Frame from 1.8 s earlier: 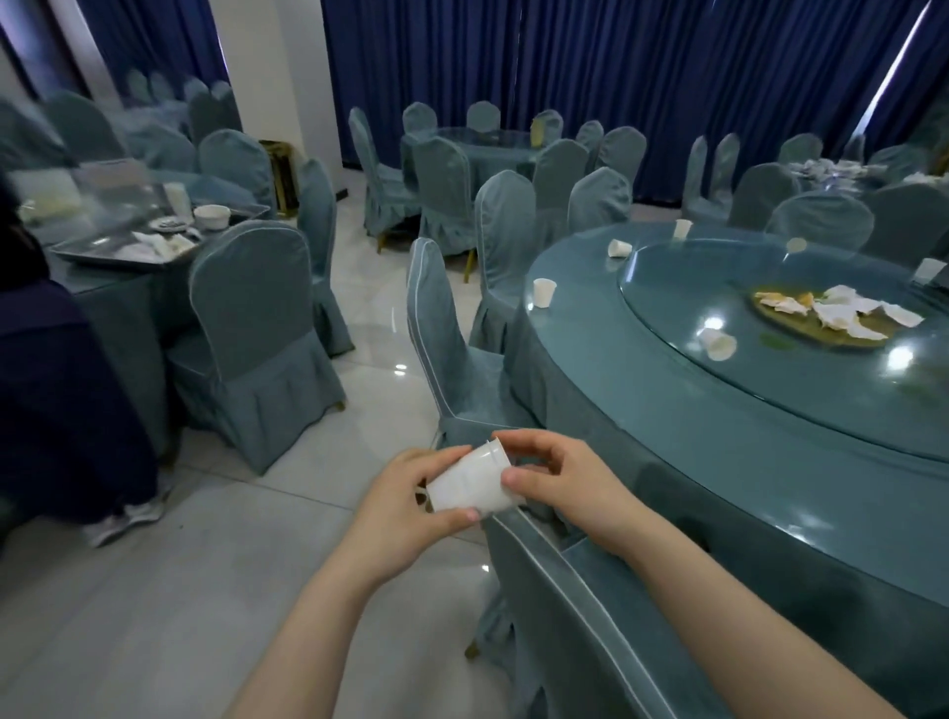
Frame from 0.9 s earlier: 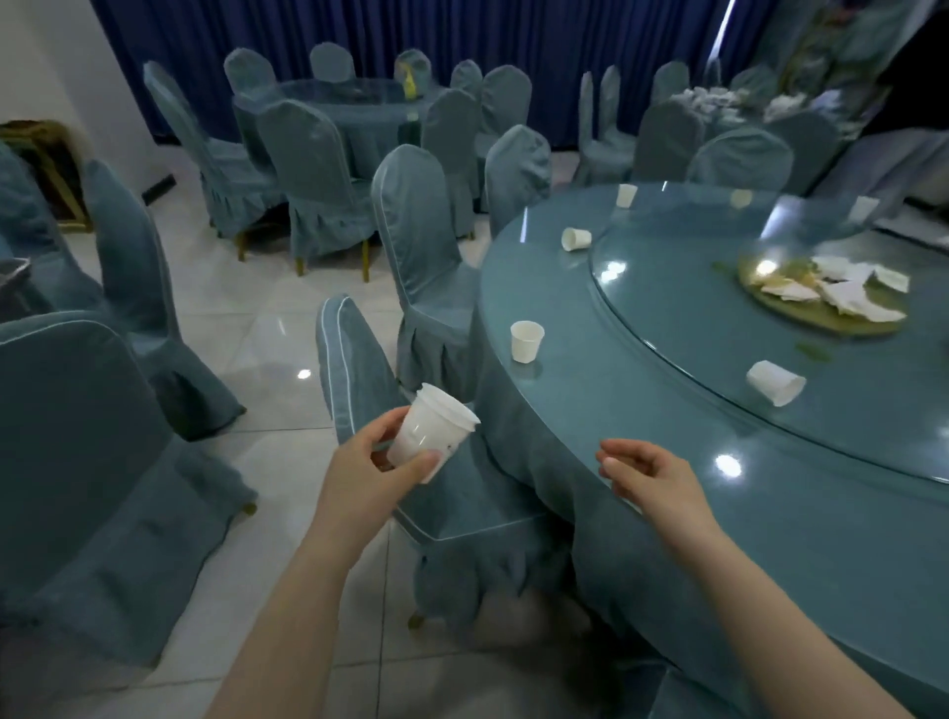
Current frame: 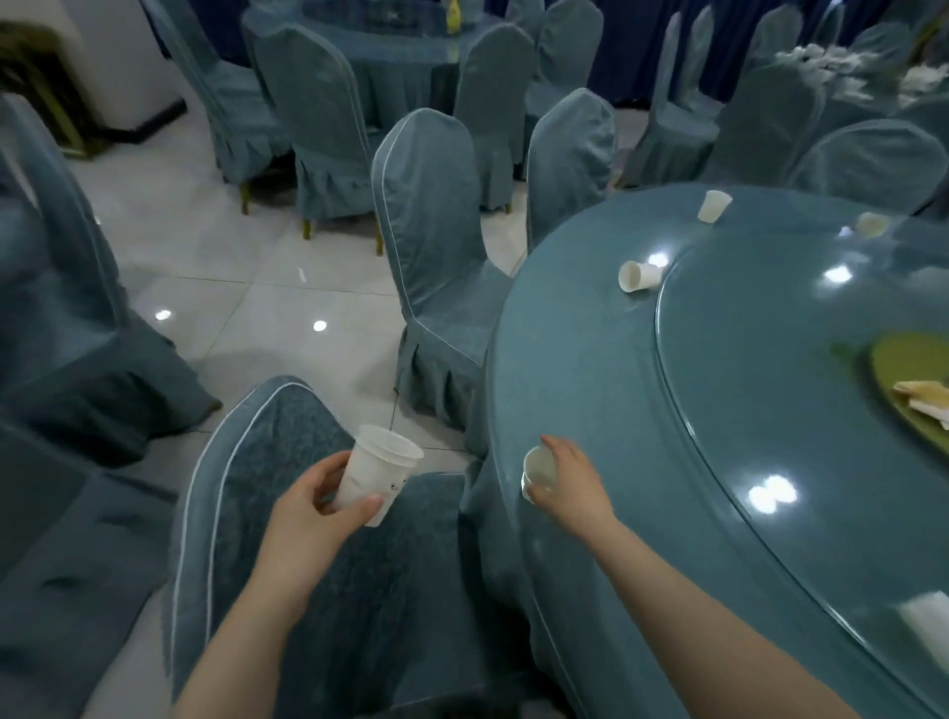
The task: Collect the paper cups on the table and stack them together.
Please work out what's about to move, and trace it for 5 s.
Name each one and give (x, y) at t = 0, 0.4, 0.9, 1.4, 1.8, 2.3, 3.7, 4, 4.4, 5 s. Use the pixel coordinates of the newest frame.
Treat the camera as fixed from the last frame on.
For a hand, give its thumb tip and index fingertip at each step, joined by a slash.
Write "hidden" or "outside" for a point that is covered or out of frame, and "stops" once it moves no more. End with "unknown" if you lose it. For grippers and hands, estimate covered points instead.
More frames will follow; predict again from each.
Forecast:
stack of white paper cups: (374, 471) (464, 427) (647, 539) (858, 559) (871, 497) (731, 432) (180, 328) (258, 241) (385, 225) (467, 164)
white paper cup: (538, 471) (551, 426) (703, 565) hidden hidden hidden hidden hidden hidden hidden
white paper cup: (928, 623) (928, 623) (928, 623) (928, 623) (930, 620) (805, 456) (251, 323) (307, 248) (417, 239) hidden
left hand: (376, 502)/(358, 454) (460, 466)/(465, 407) (606, 564)/(655, 498) (821, 588)/(876, 541) (847, 525)/(870, 477) (715, 465)/(737, 410) (150, 354)/(179, 304) (240, 258)/(266, 223) (364, 244)/(396, 209) (450, 179)/(473, 152)
right hand: (526, 482)/(545, 433) (568, 420)/(579, 402) (719, 574)/(710, 526) (947, 678)/outside (935, 657)/outside (848, 469)/(855, 431) (225, 317)/(219, 273) (287, 259)/(294, 205) (395, 227)/(424, 206) (498, 186)/(510, 184)

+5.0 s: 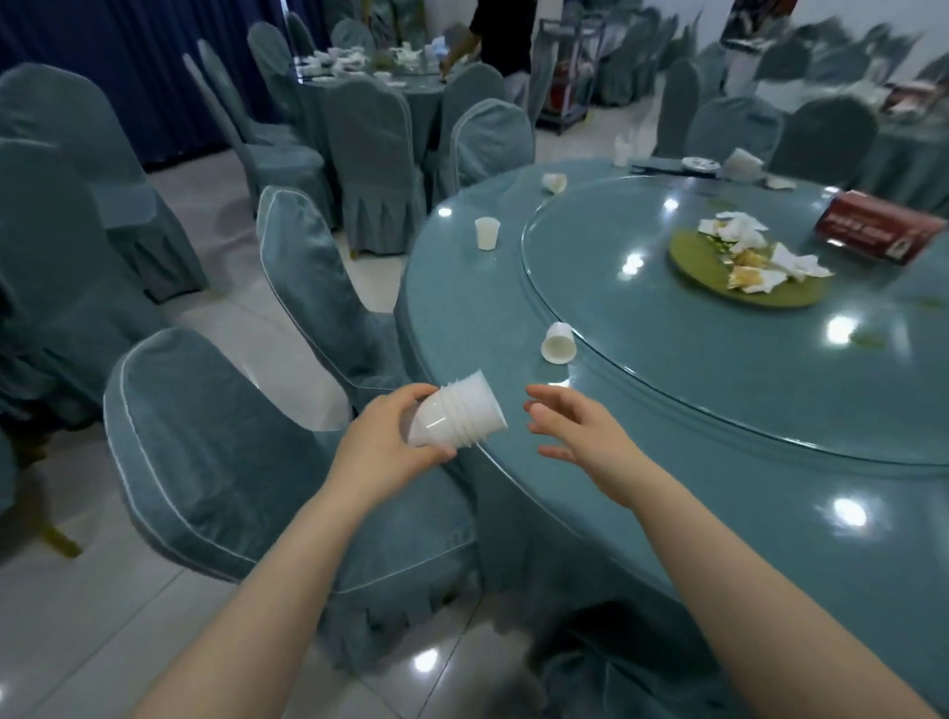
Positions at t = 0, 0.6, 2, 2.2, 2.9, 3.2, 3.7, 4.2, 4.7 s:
stack of white paper cups: (455, 414) (440, 311) outside outside (10, 176) (120, 125) (288, 94) (375, 85) (452, 109)
white paper cup: (559, 342) (557, 339) (17, 346) outside hidden hidden hidden hidden hidden
left hand: (453, 453)/(444, 392) (442, 334)/(432, 301) outside outside (7, 197)/outside (118, 145)/(108, 122) (276, 106)/(284, 92) (366, 98)/(371, 81) (441, 118)/(451, 104)
right hand: (531, 407)/(527, 390) (533, 348)/(566, 333) outside outside (113, 179)/(113, 179) (189, 139)/(190, 132) (335, 138)/(337, 130) (399, 158)/(405, 153) (481, 214)/(505, 213)

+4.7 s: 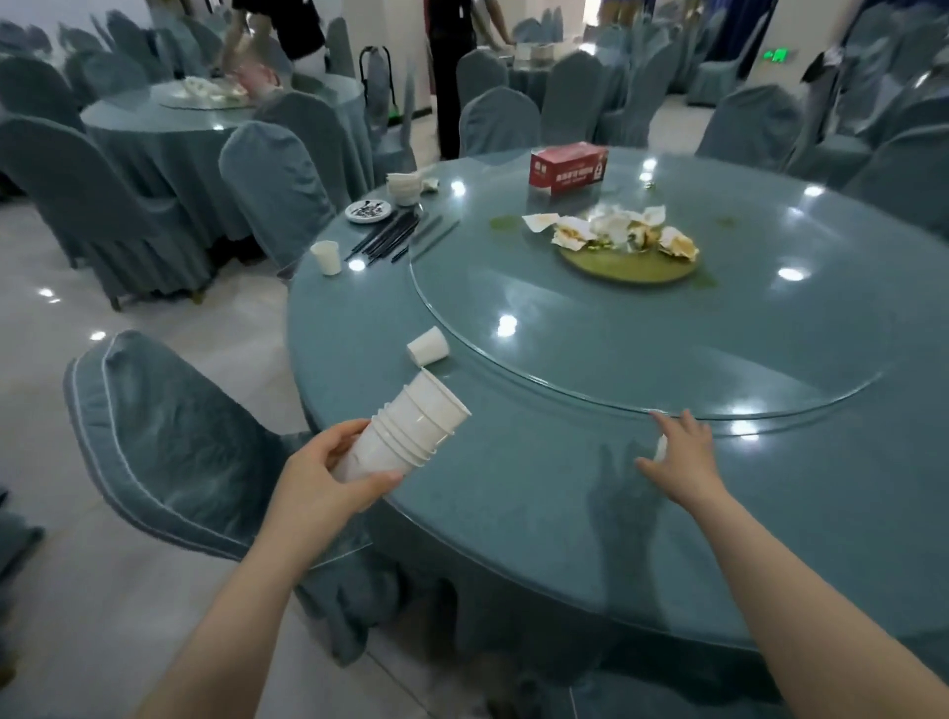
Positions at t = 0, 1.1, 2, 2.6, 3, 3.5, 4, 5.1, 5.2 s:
stack of white paper cups: (403, 431) (338, 347) (249, 279) (12, 362) outside outside (82, 213) (265, 177) (274, 178)
white paper cup: (661, 449) (394, 342) hidden hidden hidden hidden hidden hidden hidden
white paper cup: (429, 347) (429, 347) (372, 316) (127, 310) (9, 346) hidden hidden hidden hidden
white paper cup: (326, 258) (326, 258) (326, 258) (326, 258) (326, 258) (326, 258) (326, 258) (302, 177) (298, 181)
left hand: (400, 479)/(380, 429) (313, 373)/(324, 334) (231, 301)/(217, 266) outside outside outside (58, 230)/(52, 204) (245, 186)/(255, 168) (254, 189)/(270, 174)
right hand: (636, 462)/(655, 416) (378, 327)/(385, 312) (380, 311)/(382, 309) (116, 302)/(114, 277) outside (77, 264)/(86, 253) (204, 246)/(206, 239) (300, 171)/(312, 163) (295, 173)/(304, 167)

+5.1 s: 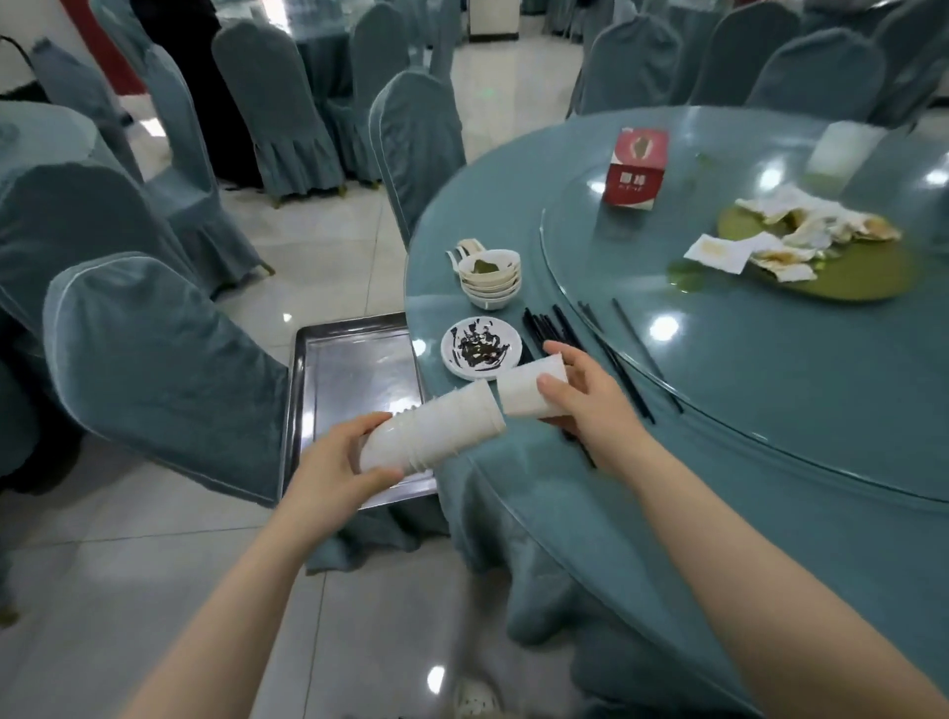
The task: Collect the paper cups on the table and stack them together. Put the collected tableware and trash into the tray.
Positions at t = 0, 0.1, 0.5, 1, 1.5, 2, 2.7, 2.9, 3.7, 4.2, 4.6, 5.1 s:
stack of white paper cups: (433, 430) (469, 421) (542, 423) (693, 482) (659, 473) (659, 473) hidden hidden hidden hidden hidden hidden
rectangular metal tray: (356, 400) (356, 400) (356, 400) (356, 400) (356, 400) (356, 400) (356, 400) (363, 401) (349, 386) (275, 322) (273, 209) (408, 158)
left hand: (400, 478)/(399, 421) (426, 470)/(430, 413) (501, 456)/(513, 398) (564, 450)/(574, 425) (447, 425)/(459, 416) (262, 406)/(272, 395) (269, 481)/(271, 479) (284, 502)/(272, 506) (261, 427)/(268, 406) (156, 355)/(167, 327) (138, 273)/(131, 224) (308, 188)/(308, 161)
right hand: (536, 380)/(539, 347) (525, 389)/(521, 362) (562, 432)/(582, 383) (687, 493)/(706, 418) (646, 411)/(690, 379) (425, 405)/(426, 388) (363, 468)/(360, 461) (367, 483)/(362, 475) (383, 445)/(379, 428) (314, 401)/(313, 403) (328, 290)/(315, 287) (429, 212)/(425, 204)

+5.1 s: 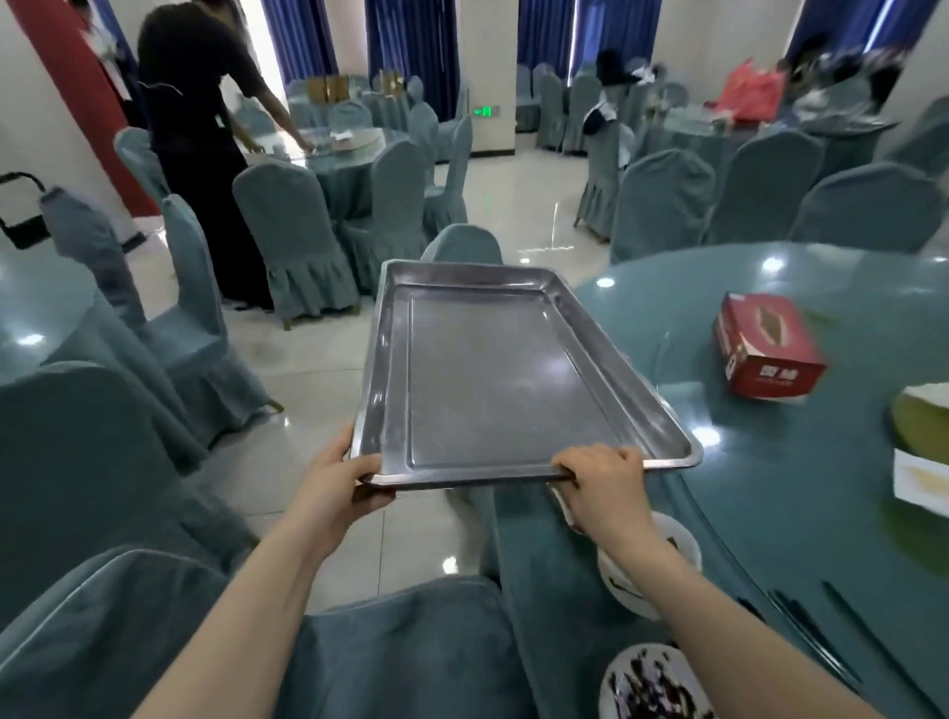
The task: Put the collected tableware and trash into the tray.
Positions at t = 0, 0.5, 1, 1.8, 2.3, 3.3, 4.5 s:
rectangular metal tray: (501, 375) (544, 368) (560, 346) (562, 355) stops
bunch of white spoons: (577, 495) (577, 495) (577, 495) (576, 489) (558, 483) (558, 442) (609, 431)
left hand: (380, 466)/(382, 425) (431, 408)/(440, 384) (449, 360)/(456, 359) (446, 419)/(453, 415) (448, 447)/(456, 443) (492, 422)/(505, 395) (574, 497)/(573, 476)
right hand: (561, 486)/(558, 482) (581, 435)/(575, 443) (565, 408)/(561, 414) (562, 453)/(589, 459) (570, 490)/(572, 478) (564, 451)/(566, 450) (672, 572)/(671, 557)

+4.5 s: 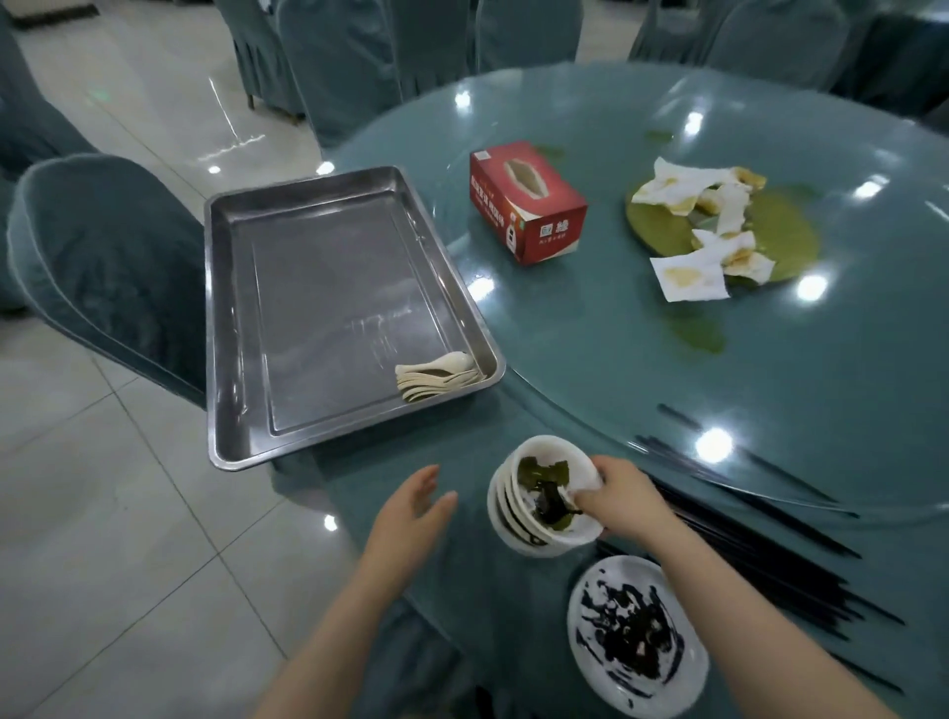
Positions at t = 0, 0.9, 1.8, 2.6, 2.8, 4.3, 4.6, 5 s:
stack of small white bowls: (546, 495) (437, 329) (425, 310) stops
small sauce-stained white plates: (636, 635) (636, 635) (636, 635) (631, 633) (620, 618) (510, 533) (490, 527) (447, 480)
bunch of black chopsticks: (764, 556) (764, 556) (764, 556) (736, 551) (731, 537) (690, 556) (681, 563) (638, 481)
left hand: (454, 492)/(436, 461) (404, 333)/(413, 334) (408, 393)/(423, 379) (591, 593)/(591, 579) (569, 592)/(577, 579) (465, 572)/(470, 564) (457, 574)/(461, 566) (411, 526)/(408, 517)
right hand: (575, 498)/(565, 480) (475, 319)/(465, 322) (623, 419)/(605, 415) (752, 613)/(800, 547) (745, 586)/(811, 515) (709, 575)/(713, 550) (689, 572)/(690, 543) (665, 503)/(656, 477)

